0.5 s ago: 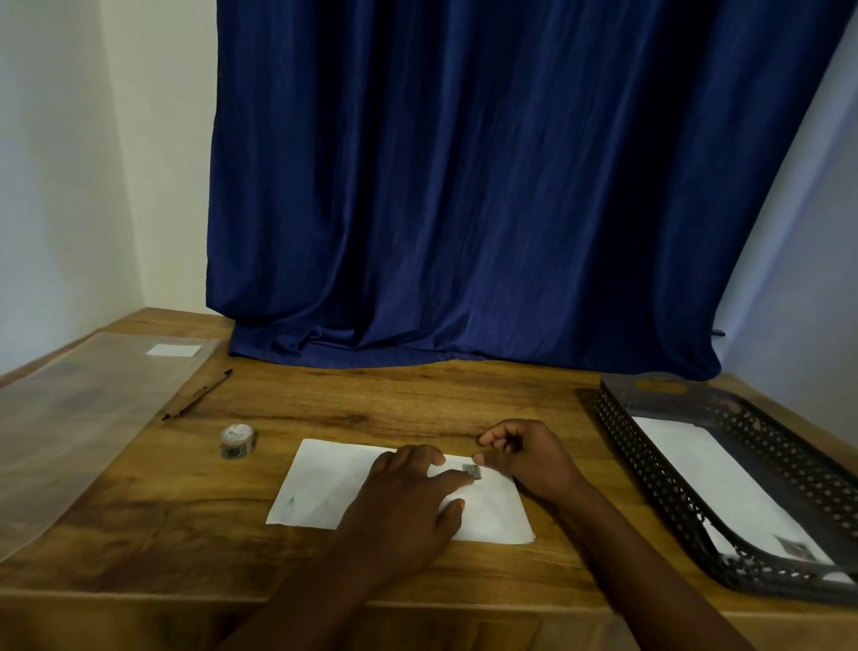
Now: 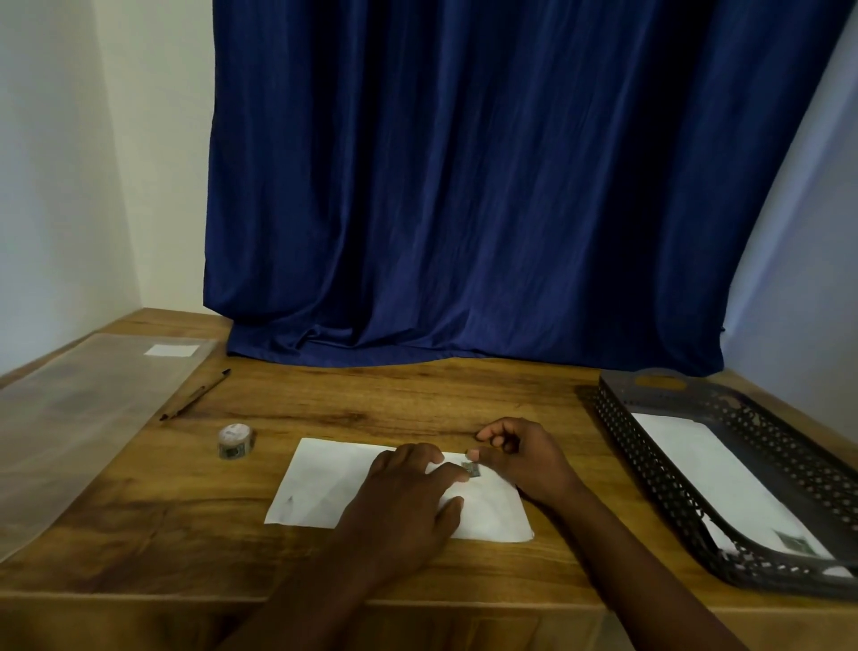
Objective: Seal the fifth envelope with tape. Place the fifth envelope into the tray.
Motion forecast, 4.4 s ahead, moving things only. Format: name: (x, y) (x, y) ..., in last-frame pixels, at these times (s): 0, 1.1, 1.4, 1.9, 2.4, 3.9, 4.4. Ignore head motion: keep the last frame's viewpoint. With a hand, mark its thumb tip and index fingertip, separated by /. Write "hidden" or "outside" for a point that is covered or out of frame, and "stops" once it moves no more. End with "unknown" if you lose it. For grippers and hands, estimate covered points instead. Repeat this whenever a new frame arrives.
white envelope with stamp: (398, 490) (414, 492) (473, 477) (748, 419) (729, 473) (714, 467) (714, 467)
small roll of tape: (235, 440) (235, 440) (235, 440) (235, 440) (235, 440) (237, 437) (177, 369)
left hand: (462, 493)/(467, 459) (474, 501)/(449, 415) (484, 503)/(471, 421) (525, 506)/(509, 456) (524, 510)/(510, 459) (259, 446)/(226, 398) (186, 360)/(173, 349)
right hand: (467, 457)/(479, 441) (433, 455)/(440, 453) (490, 452)/(494, 456) (768, 417)/(772, 423) (749, 488)/(781, 469) (412, 491)/(431, 447) (413, 495)/(429, 448)

